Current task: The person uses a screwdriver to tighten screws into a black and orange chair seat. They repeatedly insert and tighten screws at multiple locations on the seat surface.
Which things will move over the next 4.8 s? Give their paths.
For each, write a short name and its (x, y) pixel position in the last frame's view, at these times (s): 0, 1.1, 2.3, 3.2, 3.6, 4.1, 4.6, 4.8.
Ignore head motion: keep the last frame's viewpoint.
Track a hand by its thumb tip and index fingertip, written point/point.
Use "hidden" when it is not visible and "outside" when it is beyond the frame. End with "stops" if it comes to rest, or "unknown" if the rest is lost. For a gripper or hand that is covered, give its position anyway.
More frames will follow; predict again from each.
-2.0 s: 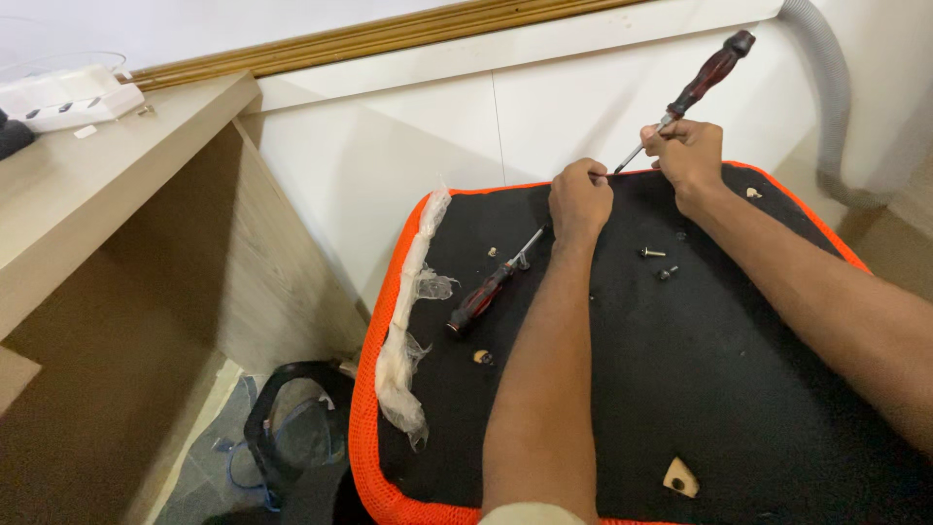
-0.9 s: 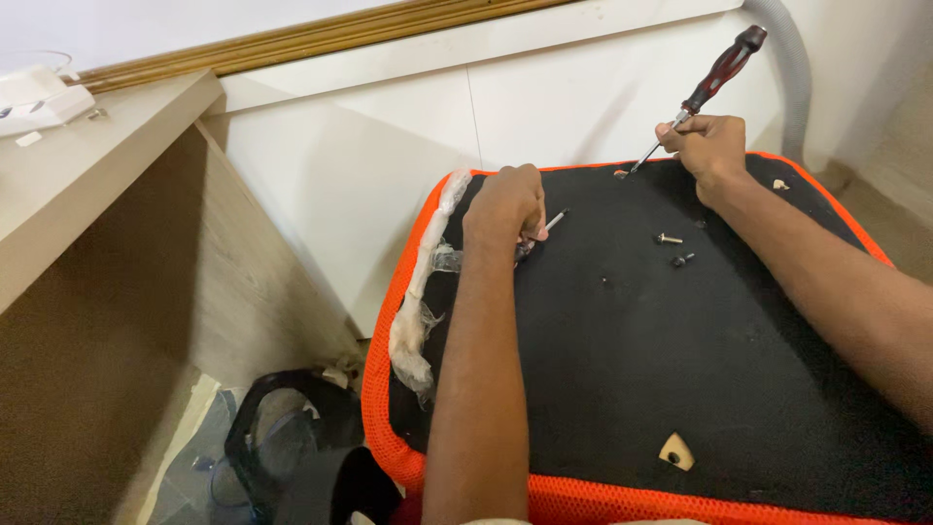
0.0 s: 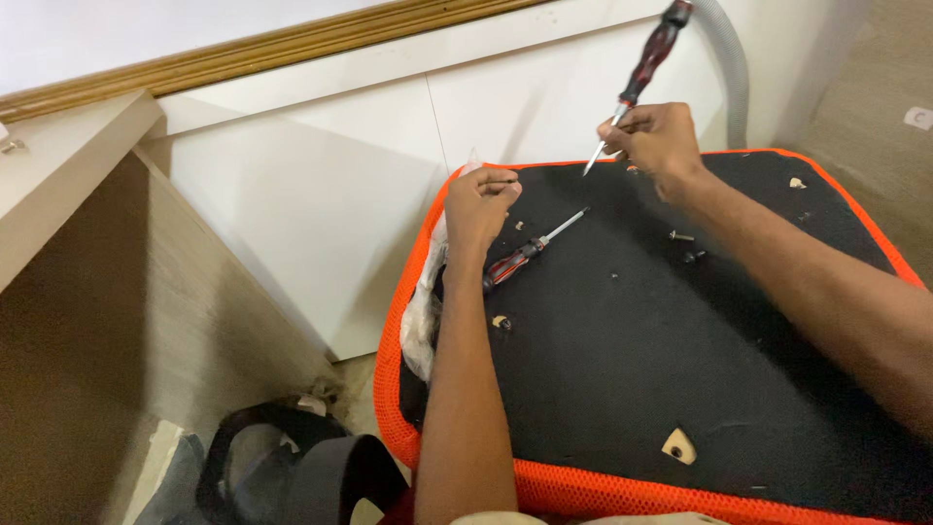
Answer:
red and black screwdriver: (634, 88) (557, 142) (552, 144) (576, 141) (558, 138) (555, 139) (574, 131) (575, 131)
left hand: (514, 188)/(512, 181) (531, 224)/(531, 204) (538, 224)/(539, 203) (555, 205)/(554, 198) (559, 202)/(553, 201) (559, 200)/(548, 200) (537, 204)/(550, 197) (538, 206)/(551, 199)
right hand: (602, 131)/(607, 135) (538, 173)/(541, 171) (535, 182)/(541, 180) (554, 181)/(559, 175) (553, 177)/(547, 177) (549, 179)/(547, 173) (557, 172)/(553, 169) (557, 173)/(554, 171)

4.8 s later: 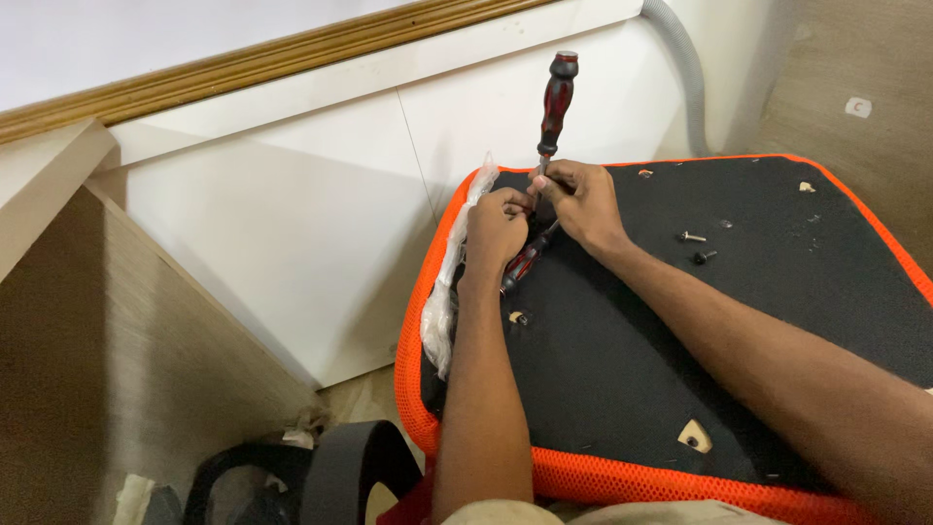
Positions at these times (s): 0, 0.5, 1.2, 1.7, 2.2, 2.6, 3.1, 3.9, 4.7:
red and black screwdriver: (550, 139) (531, 144) (519, 153) (525, 148) (528, 150) (528, 150) (531, 149) stops
right hand: (536, 180)/(533, 179) (526, 186)/(533, 181) (515, 193)/(532, 191) (523, 190)/(524, 183) stops

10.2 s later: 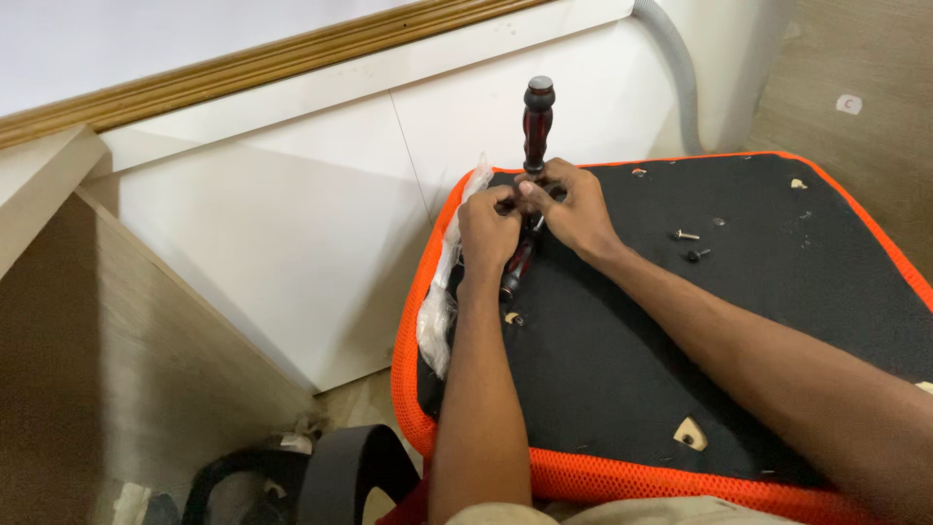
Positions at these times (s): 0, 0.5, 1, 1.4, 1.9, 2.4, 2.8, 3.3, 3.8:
red and black screwdriver: (535, 152) (532, 146) (532, 150) (532, 149) (508, 148) stops
red and black screwdriver: (523, 251) (523, 251) (523, 251) (523, 251) (522, 247) (540, 248) (608, 268) (569, 257) (569, 257)
right hand: (524, 187)/(524, 186) (530, 185)/(528, 182) (524, 189)/(536, 188) (533, 188)/(540, 190) (541, 251)/(523, 234) (523, 231)/(546, 237) (585, 257)/(595, 254) (519, 175)/(523, 165) (533, 224)/(539, 222)

